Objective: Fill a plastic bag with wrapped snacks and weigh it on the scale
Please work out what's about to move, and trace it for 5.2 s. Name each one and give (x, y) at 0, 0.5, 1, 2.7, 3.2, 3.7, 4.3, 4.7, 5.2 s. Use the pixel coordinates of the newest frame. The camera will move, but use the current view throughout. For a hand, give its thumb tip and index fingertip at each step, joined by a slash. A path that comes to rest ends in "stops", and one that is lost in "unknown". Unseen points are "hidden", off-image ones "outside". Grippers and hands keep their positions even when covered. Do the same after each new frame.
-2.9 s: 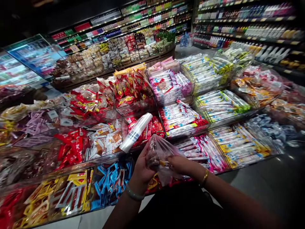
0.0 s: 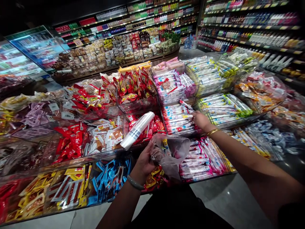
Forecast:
clear plastic bag: (170, 155) (165, 158) (163, 155) (176, 166) (176, 168) (201, 163) (228, 158) (225, 155) (216, 156)
pink and white snack stick: hidden hidden hidden (216, 153) (235, 150) (260, 146) (230, 139) hidden hidden
left hand: (153, 141)/(155, 145) (157, 140)/(156, 148) (153, 138)/(156, 139) (167, 162)/(161, 144) (163, 155)/(168, 157) unknown
right hand: (190, 117)/(190, 117) (166, 161)/(167, 159) (176, 147)/(176, 150) (217, 160)/(213, 161) unknown

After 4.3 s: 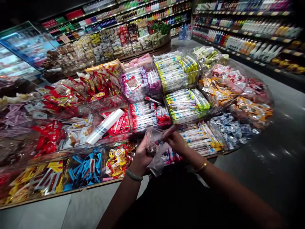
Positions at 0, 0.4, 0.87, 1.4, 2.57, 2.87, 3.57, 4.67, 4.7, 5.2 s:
clear plastic bag: (157, 149) (156, 147) (149, 148) hidden (146, 151) (152, 150) (162, 145) (169, 142) stops
pink and white snack stick: hidden hidden (172, 139) (179, 127) hidden hidden hidden hidden hidden hidden
pink and white snack stick: hidden hidden hidden hidden (167, 136) (179, 123) hidden hidden hidden hidden
yellow and white snack stick: hidden hidden hidden hidden hidden hidden (198, 131) (195, 91) (194, 96) (175, 132)
left hand: (150, 135)/(152, 128) (141, 136)/(144, 131) (134, 138)/(137, 133) unknown
right hand: (163, 139)/(163, 138) (171, 141)/(171, 144) (165, 151)/(168, 144) (172, 132)/(173, 133) (173, 140)/(171, 140) (175, 122)/(170, 124) (195, 132)/(194, 131) (187, 96)/(183, 97) (186, 100)/(183, 101) (176, 123)/(177, 126)

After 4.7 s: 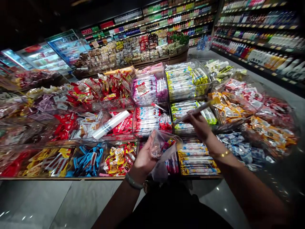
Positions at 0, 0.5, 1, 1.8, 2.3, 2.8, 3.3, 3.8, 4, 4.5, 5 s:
clear plastic bag: (163, 153) (164, 152) (163, 153) (165, 147) (162, 150) (159, 150) (152, 150) (127, 168) (103, 187) outside outside
yellow and white snack stick: (196, 111) (173, 143) hidden hidden hidden hidden hidden hidden hidden hidden hidden
green and white snack stick: hidden hidden hidden (183, 123) (187, 118) (169, 143) hidden hidden hidden hidden hidden
left hand: (153, 136)/(157, 130) (152, 137)/(156, 130) (150, 138)/(154, 132) (152, 134)/(156, 129) (150, 136)/(154, 131) (147, 135)/(152, 130) (131, 142)/(134, 135) (98, 162)/(108, 153) (63, 184)/(81, 168) outside outside
right hand: (188, 113)/(185, 113) (176, 134)/(176, 137) unknown

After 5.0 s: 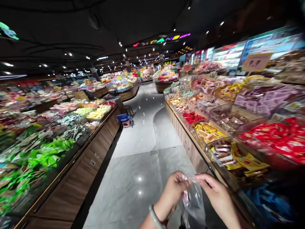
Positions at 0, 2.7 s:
clear plastic bag: (193, 202) (128, 86)
left hand: (194, 179)/(187, 183) (127, 86)/(127, 86)
right hand: (196, 176)/(193, 178) (127, 86)/(127, 87)

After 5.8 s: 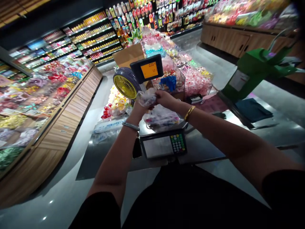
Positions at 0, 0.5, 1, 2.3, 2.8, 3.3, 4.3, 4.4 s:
clear plastic bag: (157, 113) (158, 118) (158, 116) hidden hidden hidden (161, 119) (161, 117)
right hand: (154, 101)/(153, 100) (158, 110)/(155, 107) (168, 116)/(166, 115) (179, 145)/(182, 135) (178, 147)/(183, 134) stops

